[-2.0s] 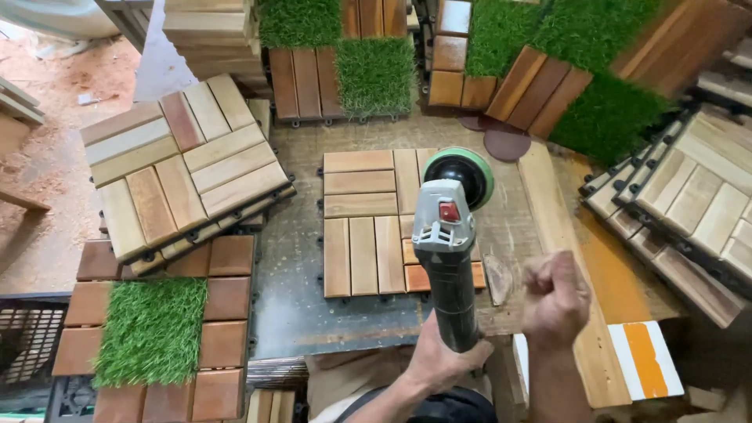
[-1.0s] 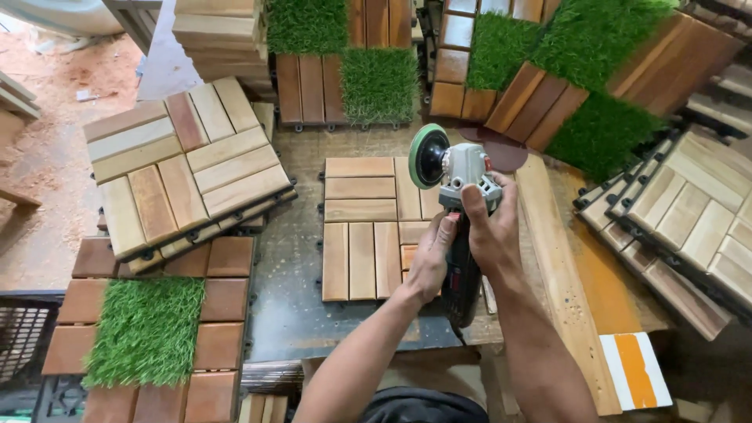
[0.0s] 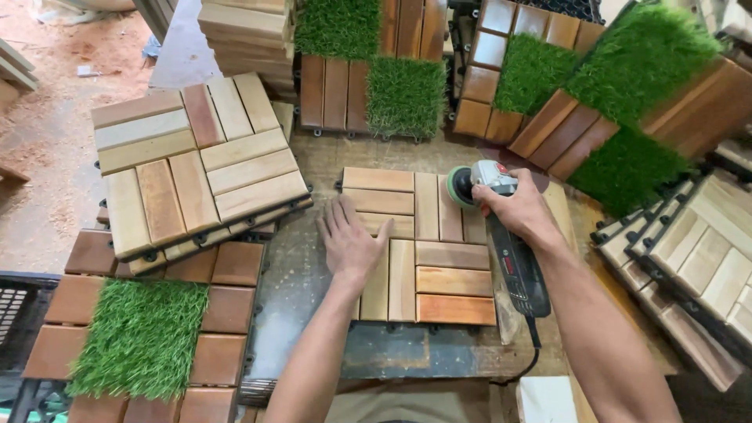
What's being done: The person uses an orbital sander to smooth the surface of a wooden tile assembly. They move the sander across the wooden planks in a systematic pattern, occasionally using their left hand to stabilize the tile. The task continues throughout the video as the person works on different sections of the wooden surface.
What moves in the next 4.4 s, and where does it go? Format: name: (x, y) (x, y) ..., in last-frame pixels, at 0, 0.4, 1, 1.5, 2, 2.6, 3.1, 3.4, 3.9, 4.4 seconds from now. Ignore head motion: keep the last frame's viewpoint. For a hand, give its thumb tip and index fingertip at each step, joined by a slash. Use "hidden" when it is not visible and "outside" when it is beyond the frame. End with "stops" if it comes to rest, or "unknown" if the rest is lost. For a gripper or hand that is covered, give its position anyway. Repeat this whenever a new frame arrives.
corded sander with green pad: (505, 233) (497, 224) (438, 216) (418, 209) (404, 218) (380, 196) (398, 199) (383, 206) (428, 214) (398, 231)
left hand: (392, 225)/(343, 198) (391, 223)/(342, 196) (381, 220)/(338, 197) (356, 236)/(349, 223) (492, 337)/(495, 353) (424, 319)/(417, 338) (333, 227)/(321, 203) (341, 218)/(317, 192) (340, 204)/(335, 187) (308, 204)/(315, 188)
right hand: (474, 192)/(508, 176) (463, 185)/(491, 158) (399, 184)/(423, 150) (378, 183)/(399, 146) (368, 192)/(380, 155) (344, 172)/(349, 138) (354, 179)/(367, 139) (336, 183)/(350, 143) (387, 194)/(404, 153) (353, 213)/(368, 173)

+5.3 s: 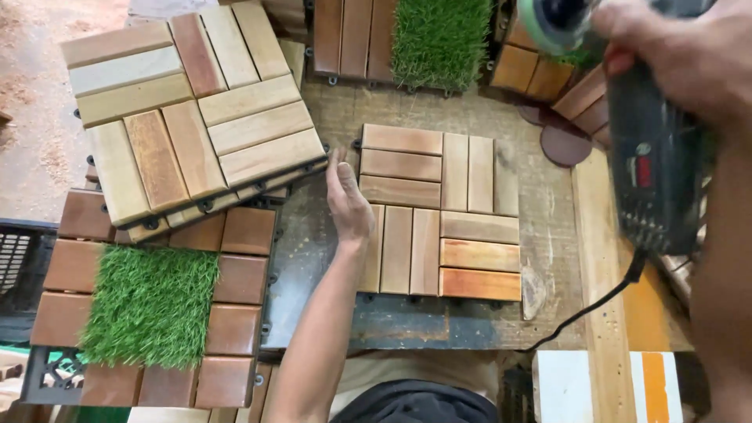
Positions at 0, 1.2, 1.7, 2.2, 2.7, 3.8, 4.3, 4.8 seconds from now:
corded sander with green pad: (644, 100) (467, 198) (456, 199) (454, 204) (435, 235) (560, 261) (551, 211) (548, 190)
left hand: (339, 169)/(336, 148) (350, 165)/(350, 149) (355, 174)/(331, 155) (354, 191)/(330, 168) (361, 217)/(344, 194) (429, 225)/(385, 190) (434, 217)/(395, 173) (432, 215)/(395, 172)
right hand: (600, 7)/(623, 61) (420, 164)/(447, 120) (407, 167)/(431, 118) (407, 177)/(429, 128) (387, 213)/(399, 158) (519, 225)/(552, 183) (519, 172)/(549, 134) (517, 149)/(549, 113)

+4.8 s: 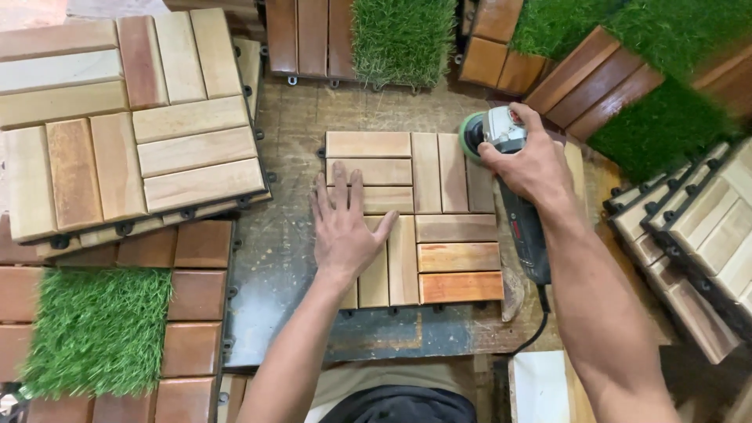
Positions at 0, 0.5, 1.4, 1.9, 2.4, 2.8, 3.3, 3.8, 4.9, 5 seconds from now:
corded sander with green pad: (515, 188) (539, 246) (540, 185) (493, 199) (482, 185) (439, 209) (424, 236) (440, 276) (517, 307) (514, 313)
left hand: (398, 218)/(358, 175) (394, 214)/(358, 174) (395, 210)/(360, 166) (394, 205)/(359, 167) (379, 192)/(341, 162) (346, 187)/(325, 164) (328, 182)/(323, 162) stops
right hand: (480, 147)/(513, 107) (496, 215)/(525, 164) (510, 145)/(539, 109) (453, 160)/(480, 120) (453, 141)/(481, 105) (390, 175)/(415, 129) (377, 200)/(403, 152) (394, 246)/(419, 194) (477, 266)/(511, 221) (474, 271)/(512, 225)

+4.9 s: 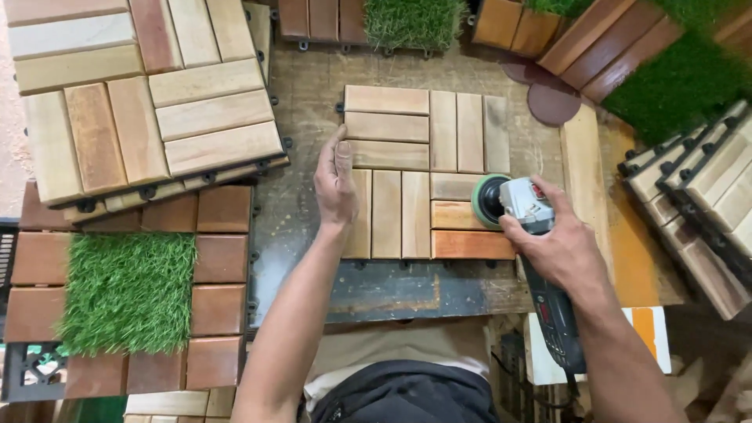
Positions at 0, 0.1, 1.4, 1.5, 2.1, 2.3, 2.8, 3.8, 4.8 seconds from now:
corded sander with green pad: (538, 261) (535, 266) (500, 211) (468, 193) (471, 189) (507, 198) (510, 254) (498, 214) (492, 284)
left hand: (343, 145)/(345, 128) (343, 145)/(344, 127) (359, 145)/(355, 129) (358, 146)/(353, 130) (350, 143)/(347, 126) (360, 144)/(352, 126) (358, 144)/(352, 129) (384, 161)/(367, 136) (375, 156)/(366, 135)
right hand: (499, 222)/(532, 178) (496, 225)/(533, 181) (463, 174)/(493, 129) (426, 160)/(453, 114) (432, 158)/(456, 110) (468, 162)/(498, 119) (468, 228)/(493, 177) (461, 188)/(482, 138) (448, 262)/(462, 204)

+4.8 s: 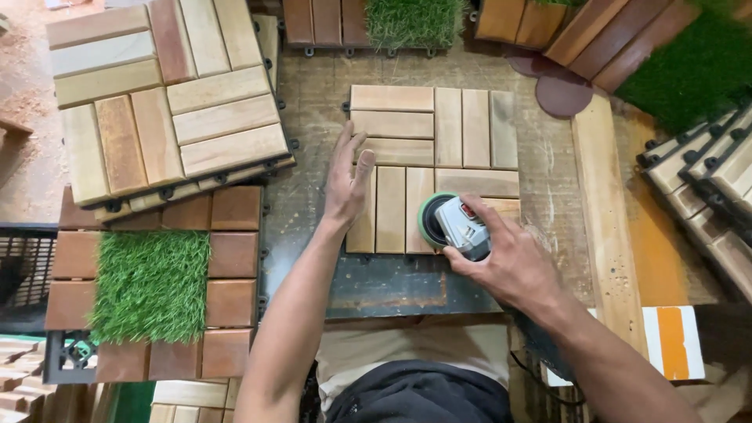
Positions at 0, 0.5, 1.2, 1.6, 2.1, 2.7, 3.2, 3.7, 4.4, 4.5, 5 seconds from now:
corded sander with green pad: (491, 275) (441, 273) (418, 242) (414, 248) (418, 219) (458, 226) (527, 234) (575, 290) (511, 281) (530, 282) (540, 281)
left hand: (373, 151)/(367, 132) (333, 141)/(353, 122) (311, 138)/(344, 122) (305, 140)/(340, 121) (280, 142)/(322, 118) (298, 142)/(327, 118) (405, 181)/(368, 133) (451, 206)/(429, 160) (397, 178)/(359, 142) stops
right hand: (447, 253)/(460, 196) (394, 265)/(398, 207) (371, 234)/(379, 175) (371, 246)/(375, 187) (369, 207)/(380, 150) (411, 209)/(424, 151) (489, 205)/(512, 155) (533, 246)/(563, 206) (468, 259)/(488, 207) (486, 259)/(509, 204) (496, 256)/(518, 203)

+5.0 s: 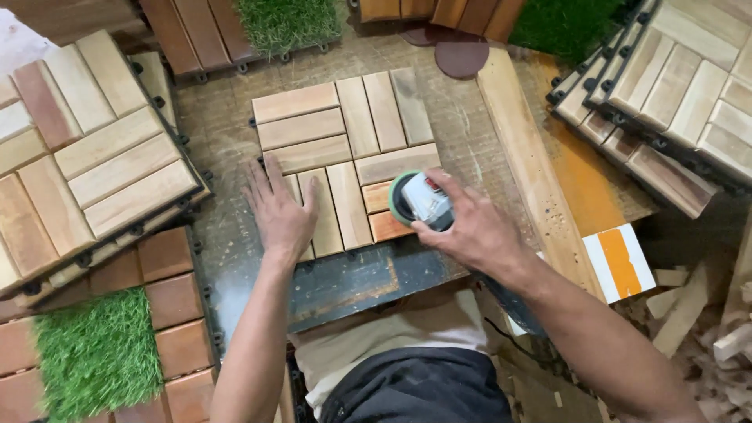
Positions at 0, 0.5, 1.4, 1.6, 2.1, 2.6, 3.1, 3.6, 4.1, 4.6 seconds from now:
corded sander with green pad: (463, 244) (477, 232) (467, 214) (458, 194) (435, 157) (402, 202) (447, 211) (453, 203) (471, 210) (433, 258)
right hand: (416, 232)/(427, 175) (432, 216)/(443, 163) (421, 195)/(432, 141) (410, 174)/(424, 121) (385, 133)/(403, 83) (353, 194)/(361, 139) (400, 196)/(410, 141) (407, 184)/(420, 134) (428, 188)/(441, 137) (384, 256)/(386, 191)

